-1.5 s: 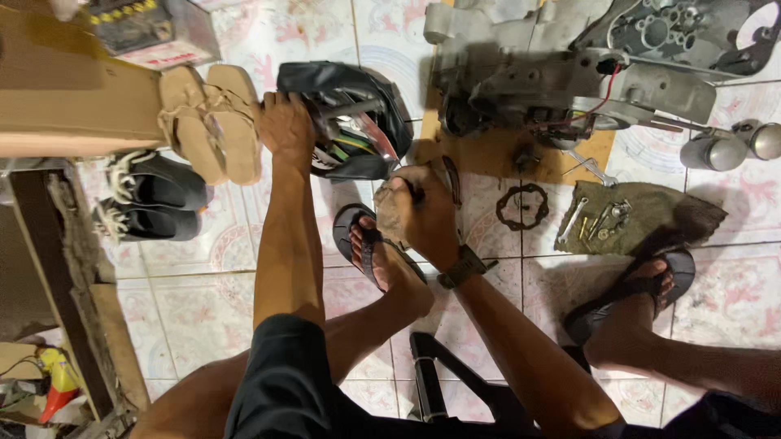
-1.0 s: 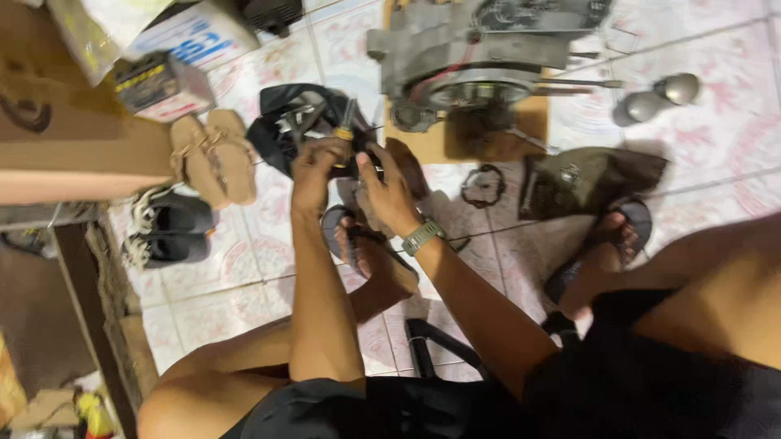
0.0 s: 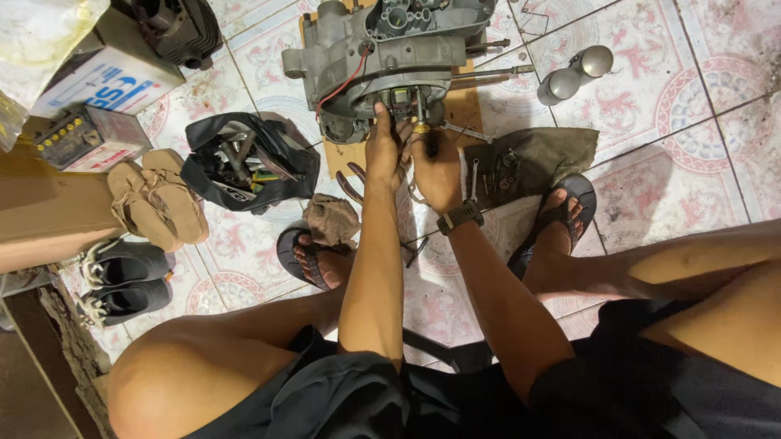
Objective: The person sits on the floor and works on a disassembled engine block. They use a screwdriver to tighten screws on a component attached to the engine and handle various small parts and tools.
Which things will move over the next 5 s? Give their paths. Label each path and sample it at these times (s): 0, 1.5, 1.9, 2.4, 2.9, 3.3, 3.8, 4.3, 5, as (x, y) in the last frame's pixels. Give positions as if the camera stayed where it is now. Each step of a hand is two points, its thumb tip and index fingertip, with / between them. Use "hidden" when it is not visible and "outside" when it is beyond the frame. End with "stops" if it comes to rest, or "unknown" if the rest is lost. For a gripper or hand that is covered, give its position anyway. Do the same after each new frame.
yellow and black screwdriver: (421, 124) (421, 133) (423, 130) (417, 138) (416, 141) (420, 129) (412, 175) (404, 184) (386, 139)
left hand: (379, 100)/(393, 115) (354, 112)/(383, 122) (389, 169)/(391, 168) (432, 186)/(416, 169) (420, 170)/(414, 170) (379, 157)/(373, 151) (356, 153)/(357, 142) (366, 153)/(369, 140) (372, 115)/(367, 111)
right hand: (417, 135)/(420, 140) (433, 110)/(419, 127) (425, 116)/(426, 132) (424, 116)/(419, 129) (415, 113)/(414, 123) (422, 116)/(415, 124) (400, 179)/(412, 165) (393, 192)/(405, 173) (374, 141)/(379, 139)

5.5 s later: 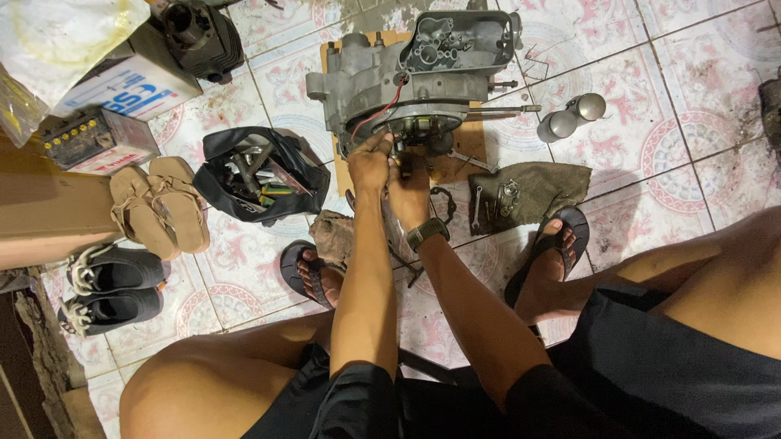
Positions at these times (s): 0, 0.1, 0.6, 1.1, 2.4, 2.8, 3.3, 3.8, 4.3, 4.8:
left hand: (391, 135)/(387, 132) (391, 135)/(387, 130) (377, 136)/(388, 141) (373, 148)/(390, 162) (367, 147)/(389, 155) (362, 133)/(401, 136) (361, 129)/(401, 136) (368, 130)/(400, 135) (367, 142)/(377, 147) (347, 119)/(340, 104)

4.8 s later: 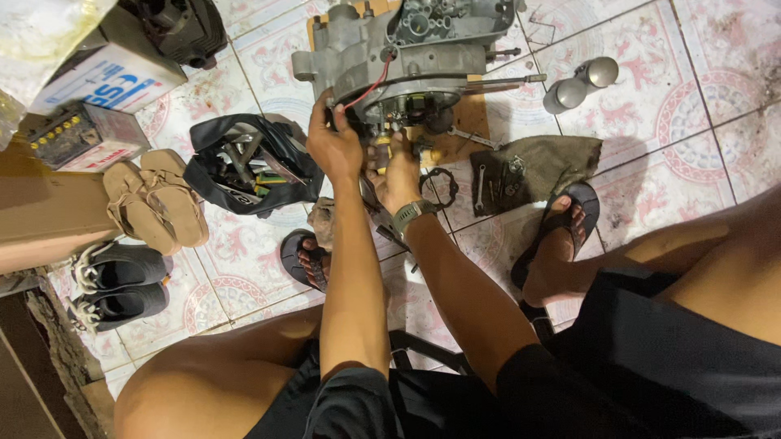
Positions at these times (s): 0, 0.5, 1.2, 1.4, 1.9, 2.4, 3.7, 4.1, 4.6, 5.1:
yellow and black screwdriver: (383, 143) (389, 141) (389, 143) (389, 143) (389, 149) (446, 143) (437, 139) (437, 137) (438, 139) (450, 128)
right hand: (396, 136)/(389, 134) (379, 141)/(383, 152) (384, 143)/(381, 151) (387, 141)/(381, 149) (397, 134)/(377, 149) (445, 142)/(453, 134) (425, 131)/(448, 131) (442, 125)/(429, 139) (437, 128)/(421, 142) (442, 124)/(432, 135)

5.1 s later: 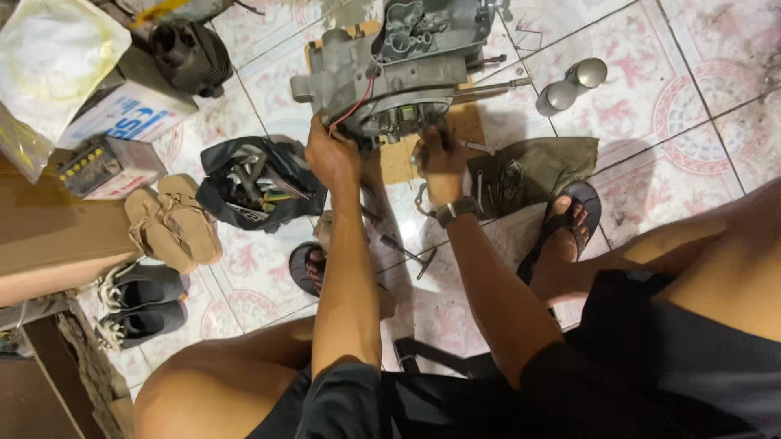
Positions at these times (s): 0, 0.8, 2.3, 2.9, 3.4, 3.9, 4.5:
yellow and black screwdriver: (438, 129) (430, 132) (434, 133) (433, 135) (426, 136) (436, 168) (462, 242)
crumpled brown rag: (323, 228) (323, 228) (323, 228) (323, 228) (323, 228) (323, 228) (352, 246)
left hand: (331, 131)/(324, 113) (429, 81)/(407, 55) (425, 78)/(406, 57) (425, 77)/(407, 58) (424, 80)/(408, 60) (400, 75)/(401, 53) (338, 214)/(365, 216)
right hand: (430, 127)/(421, 137) (420, 136)/(430, 125) (422, 130)/(427, 132) (428, 126)/(432, 122) (432, 125)/(421, 133) (440, 163)/(431, 169) (381, 223)/(372, 206)

